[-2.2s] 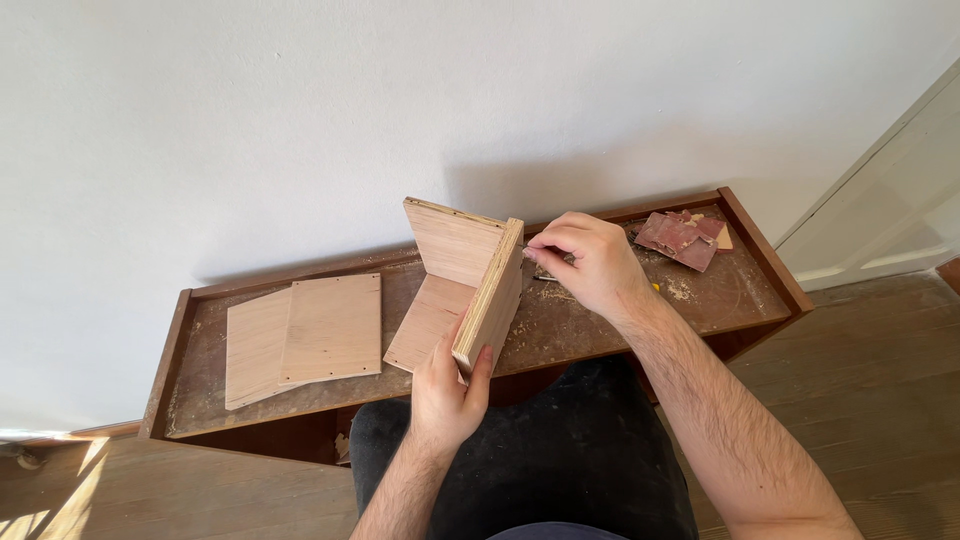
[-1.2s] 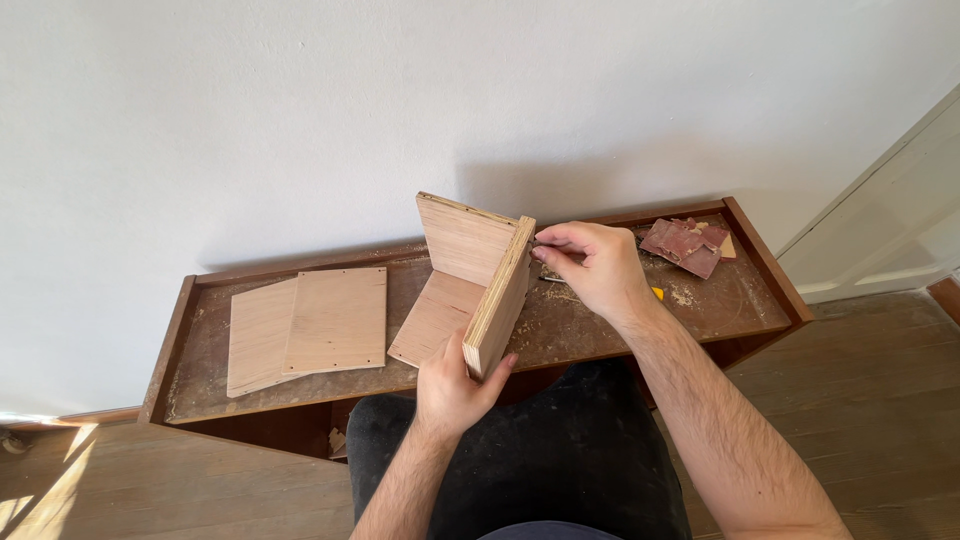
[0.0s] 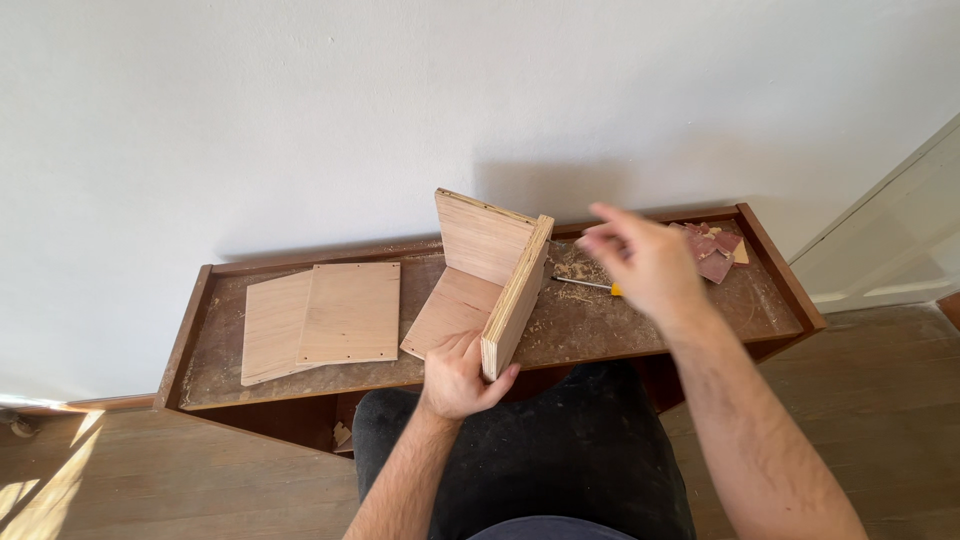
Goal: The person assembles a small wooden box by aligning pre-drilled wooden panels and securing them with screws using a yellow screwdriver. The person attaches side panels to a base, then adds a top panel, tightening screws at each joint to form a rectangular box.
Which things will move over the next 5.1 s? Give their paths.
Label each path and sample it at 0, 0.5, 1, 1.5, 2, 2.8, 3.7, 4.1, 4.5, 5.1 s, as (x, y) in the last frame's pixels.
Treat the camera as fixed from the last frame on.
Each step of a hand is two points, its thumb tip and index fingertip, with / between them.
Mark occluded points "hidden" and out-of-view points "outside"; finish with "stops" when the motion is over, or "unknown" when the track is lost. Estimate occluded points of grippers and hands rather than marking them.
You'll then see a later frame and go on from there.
small dark screw: hidden hidden hidden (602, 267) (517, 323) (511, 321) (511, 322) (510, 324) (522, 324) hidden
right hand: (584, 247)/(587, 217) (656, 265)/(654, 258) (635, 256)/(638, 258) (600, 266)/(595, 260) (521, 332)/(527, 330) (523, 317)/(527, 330) (520, 325)/(521, 327) (519, 322)/(523, 328) (529, 329)/(519, 329) (650, 271)/(651, 264)

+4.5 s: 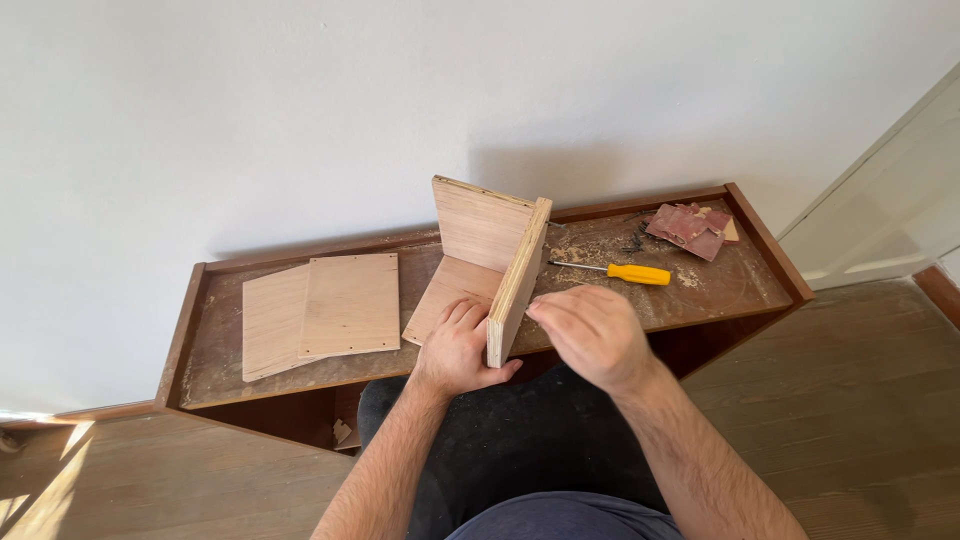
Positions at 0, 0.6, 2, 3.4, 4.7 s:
small dark screw: hidden hidden (593, 244) (519, 299) (520, 302)
right hand: (536, 312)/(527, 312) (647, 254)/(647, 247) (591, 244)/(598, 240) (520, 308)/(525, 303) (529, 304)/(527, 305)

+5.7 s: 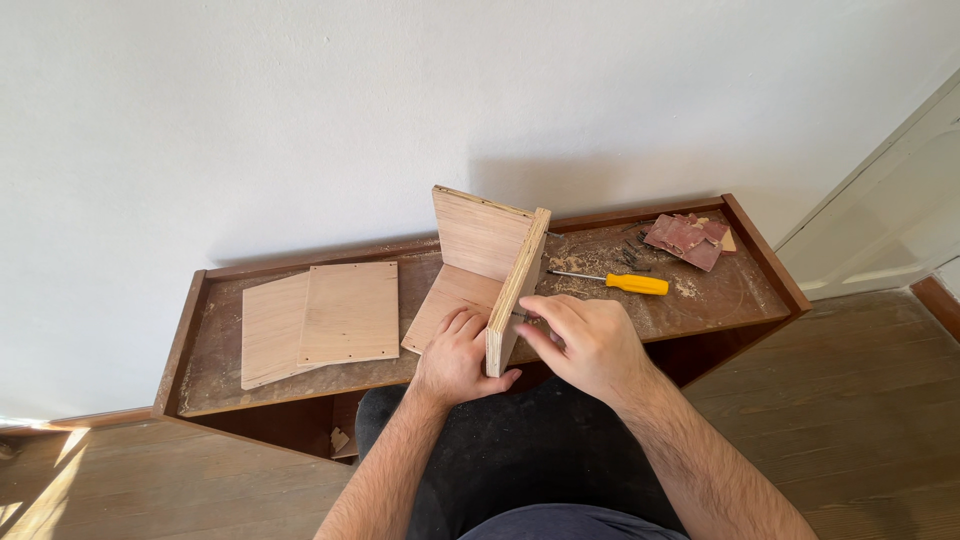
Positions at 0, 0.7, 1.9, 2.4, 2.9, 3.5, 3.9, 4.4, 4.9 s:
yellow-handled screwdriver: (615, 280) (615, 280) (636, 320) (632, 349) (630, 350) (629, 345) (629, 353) (628, 353) (632, 346)
left hand: (517, 373)/(497, 334) (518, 373)/(496, 335) (514, 326)/(499, 299) (516, 327)/(498, 303) (514, 326)/(497, 296) (521, 334)/(487, 290) (512, 336)/(480, 298) (511, 337)/(496, 308) (510, 336)/(495, 306)
right hand: (522, 322)/(519, 308) (522, 324)/(529, 315) (651, 342)/(655, 318) (657, 367)/(664, 346) (652, 371)/(661, 343) (647, 364)/(666, 346) (645, 378)/(669, 347) (643, 382)/(668, 348) (644, 392)/(684, 338)

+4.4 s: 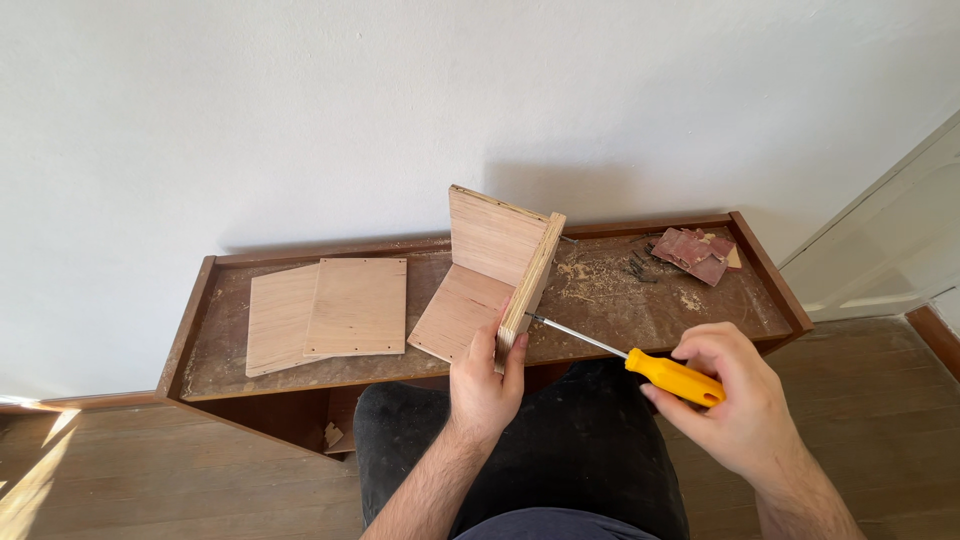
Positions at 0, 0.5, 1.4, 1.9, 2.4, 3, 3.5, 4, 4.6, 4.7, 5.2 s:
yellow-handled screwdriver: (638, 360) (640, 353) (639, 351) (636, 358) (634, 354) (634, 358) (633, 355) (683, 302) (666, 285) stops
left hand: (519, 339)/(506, 309) (518, 338)/(505, 307) (519, 339)/(505, 310) (520, 339)/(505, 309) (516, 339)/(503, 308) (517, 340)/(504, 309) (526, 341)/(504, 306) (532, 323)/(516, 276) (524, 322)/(516, 289) stops
right hand: (650, 389)/(677, 357) (649, 400)/(691, 349) (650, 374)/(675, 351) (648, 376)/(671, 361) (651, 374)/(669, 352) (653, 399)/(689, 344) (644, 381)/(665, 355) (695, 320)/(716, 300) (679, 303)/(698, 284) (679, 302)/(698, 284) (690, 283)/(681, 294)

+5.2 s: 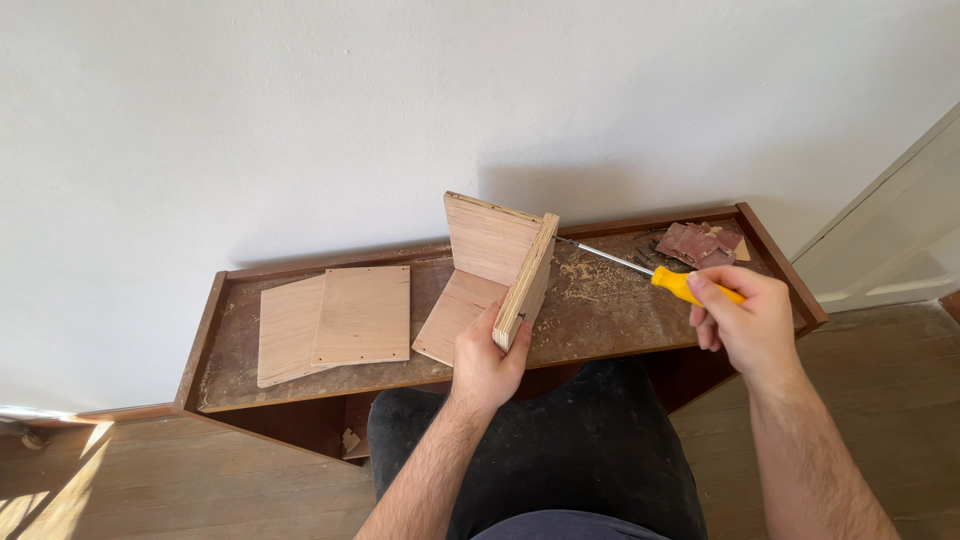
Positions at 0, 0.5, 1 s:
right hand: (693, 278)/(685, 289) (665, 303)/(681, 288) (668, 299)/(690, 287)

